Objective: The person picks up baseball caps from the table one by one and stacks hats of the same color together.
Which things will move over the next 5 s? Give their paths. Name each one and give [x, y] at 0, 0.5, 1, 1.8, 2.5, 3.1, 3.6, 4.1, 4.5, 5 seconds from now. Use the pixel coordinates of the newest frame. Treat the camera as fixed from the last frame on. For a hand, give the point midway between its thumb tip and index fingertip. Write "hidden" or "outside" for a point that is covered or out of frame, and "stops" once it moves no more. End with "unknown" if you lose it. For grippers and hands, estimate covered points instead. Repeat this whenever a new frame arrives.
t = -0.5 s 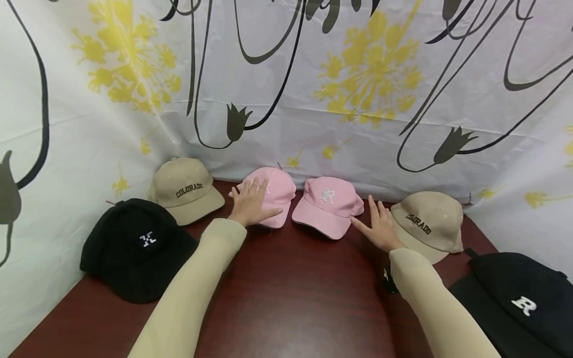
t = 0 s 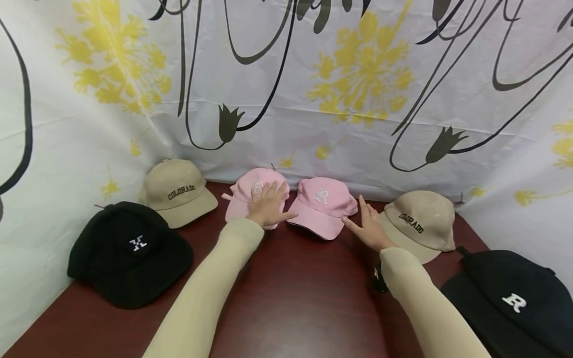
pink baseball cap: [321, 206] [321, 206] [321, 206] [321, 205] [325, 207] [327, 208] [324, 215] [327, 231] [328, 253] [317, 276]
left hand: [297, 197] [316, 199] [320, 199] [316, 200] [317, 198] [318, 197] [314, 201] [312, 218] [311, 239] [301, 260]
right hand: [358, 208] [353, 206] [351, 206] [341, 208] [346, 207] [349, 207] [348, 210] [352, 224] [354, 245] [344, 267]

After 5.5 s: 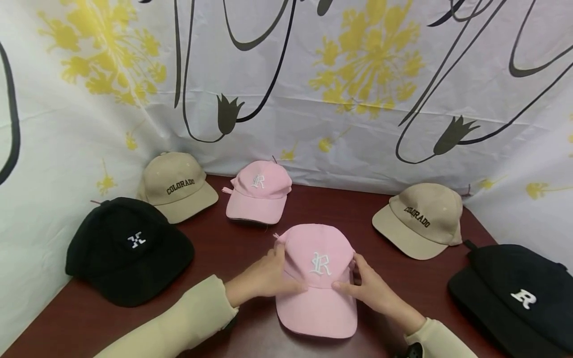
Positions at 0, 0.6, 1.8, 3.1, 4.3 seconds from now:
left hand: [299, 263] [299, 270] [267, 224] [249, 194] [252, 197]
right hand: [345, 269] [347, 273] [329, 217] [271, 200] [272, 205]

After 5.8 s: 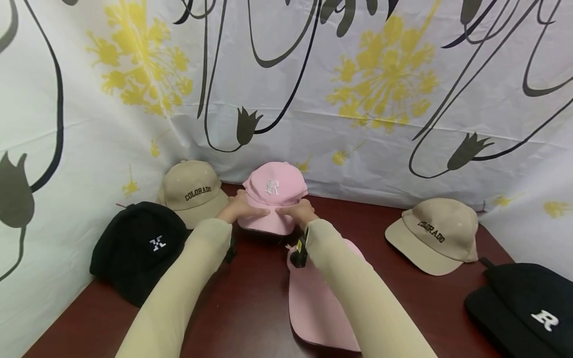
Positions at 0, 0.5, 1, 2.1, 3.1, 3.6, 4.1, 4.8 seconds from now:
pink baseball cap: [272, 196] [277, 194] [291, 190] [333, 218] [344, 259] [342, 274] [339, 278] [336, 282]
left hand: [261, 201] [265, 197] [275, 194] [314, 214] [326, 255] [325, 269] [322, 274] [319, 282]
right hand: [290, 206] [293, 199] [312, 195] [358, 223] [373, 264] [372, 282] [370, 287] [367, 295]

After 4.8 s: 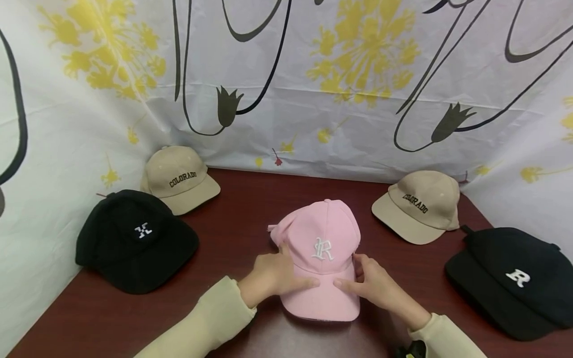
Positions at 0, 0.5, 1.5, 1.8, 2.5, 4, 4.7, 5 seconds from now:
left hand: [304, 260] [303, 260] [258, 232] [232, 229] [194, 231] [130, 250] [118, 255] [120, 254]
right hand: [350, 269] [351, 268] [356, 221] [325, 209] [267, 210] [199, 224] [185, 229] [183, 230]

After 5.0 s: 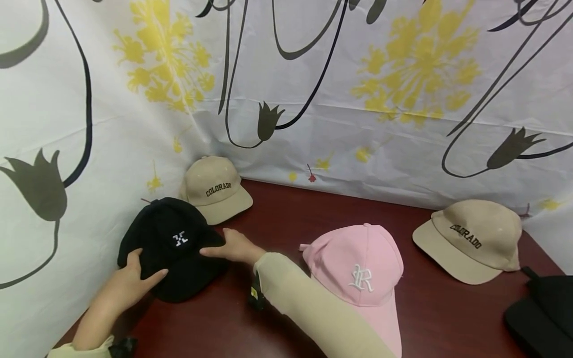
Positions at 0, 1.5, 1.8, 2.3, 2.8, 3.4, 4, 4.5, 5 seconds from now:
black cap with X logo: [172, 248] [186, 261] [199, 259] [213, 258] [238, 259] [252, 270] stops
left hand: [157, 260] [171, 266] [182, 263] [197, 257] [222, 252] [239, 262] [242, 272] [241, 274] [244, 264]
right hand: [217, 241] [224, 247] [235, 245] [252, 249] [275, 259] [288, 278] [288, 287] [286, 288] [290, 282]

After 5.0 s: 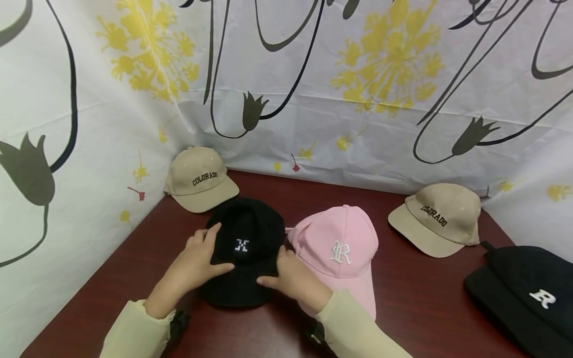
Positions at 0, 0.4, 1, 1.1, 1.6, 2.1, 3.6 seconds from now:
left hand: [232, 245] [250, 241] [266, 237] [269, 236] [283, 233] [306, 233] [373, 241]
right hand: [275, 261] [281, 252] [298, 251] [301, 248] [321, 238] [341, 240] [402, 257]

